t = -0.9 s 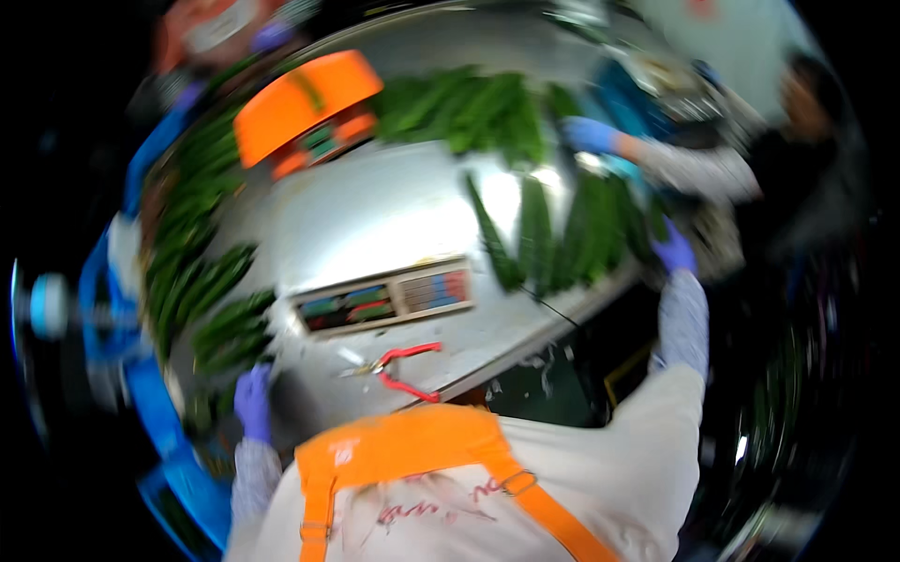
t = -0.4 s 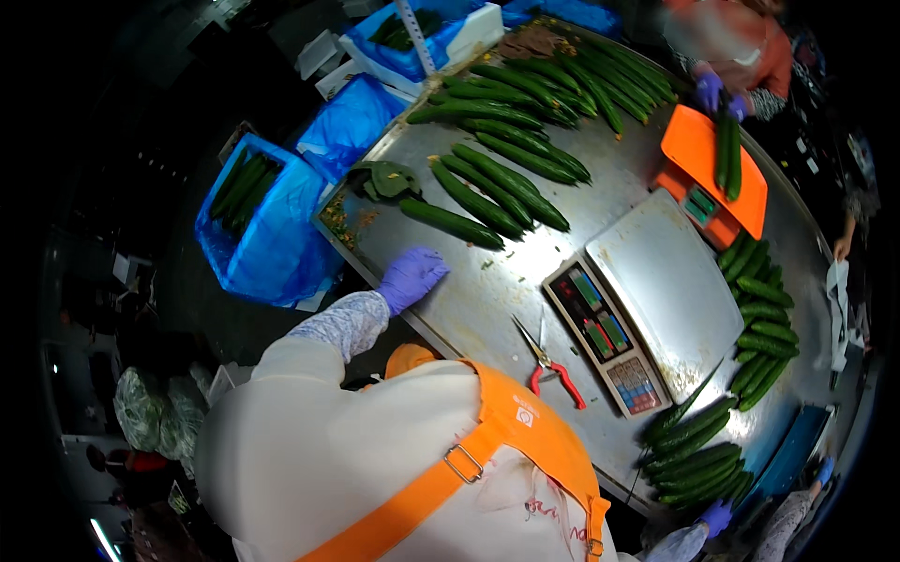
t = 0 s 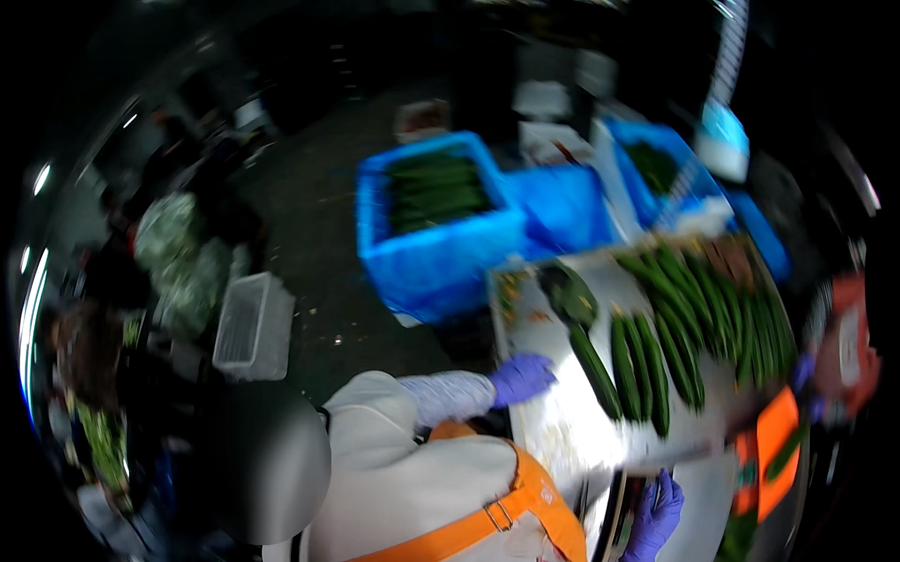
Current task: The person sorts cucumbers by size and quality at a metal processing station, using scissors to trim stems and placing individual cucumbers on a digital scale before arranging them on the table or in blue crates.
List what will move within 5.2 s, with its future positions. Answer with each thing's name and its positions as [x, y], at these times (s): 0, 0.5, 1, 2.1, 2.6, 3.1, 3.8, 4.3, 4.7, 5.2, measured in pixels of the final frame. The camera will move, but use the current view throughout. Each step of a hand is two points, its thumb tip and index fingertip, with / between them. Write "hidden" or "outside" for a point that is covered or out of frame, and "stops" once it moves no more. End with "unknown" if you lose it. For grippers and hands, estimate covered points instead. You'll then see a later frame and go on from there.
curved green cucumber: [703, 291] [703, 291] [703, 291] [698, 305] [707, 344] [708, 329] stops
left hand: [547, 386]/[550, 379] [556, 395]/[564, 382] [542, 401]/[555, 386] [580, 403]/[604, 375] [579, 405]/[605, 377] [577, 408]/[604, 378] [579, 405]/[592, 399] [598, 402]/[615, 393] [591, 420]/[603, 413] [563, 433]/[556, 415]
right hand: [648, 491]/[667, 472] [670, 373]/[682, 374] [630, 373]/[656, 358] [703, 353]/[691, 366] [644, 299]/[656, 284] [701, 321]/[712, 322] [634, 379]/[654, 379] [672, 378]/[688, 385] [653, 376]/[674, 394] [587, 393]/[608, 410]

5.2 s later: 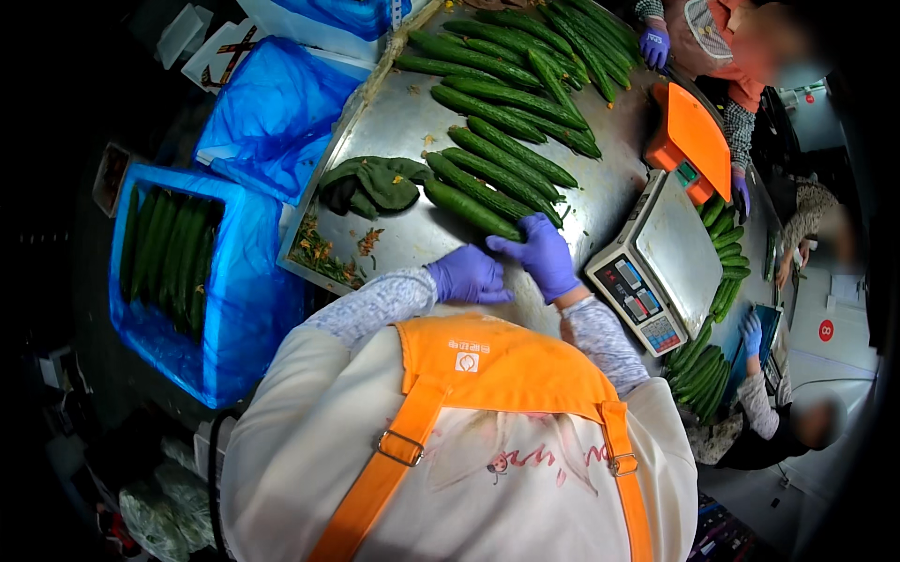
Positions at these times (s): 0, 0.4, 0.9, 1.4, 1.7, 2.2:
pair of long green cucumbers: [477, 201] [463, 227] [662, 226] [686, 252] stops
left hand: [506, 295]/[483, 286] [475, 305]/[478, 301] [503, 244]/[522, 200] [510, 200]/[523, 154] [509, 202]/[521, 150] [497, 199]/[501, 145]
right hand: [490, 246]/[520, 234] [474, 265]/[477, 215] [638, 258]/[672, 236] [697, 260]/[721, 258] [701, 319]/[712, 314] [683, 283]/[709, 278]

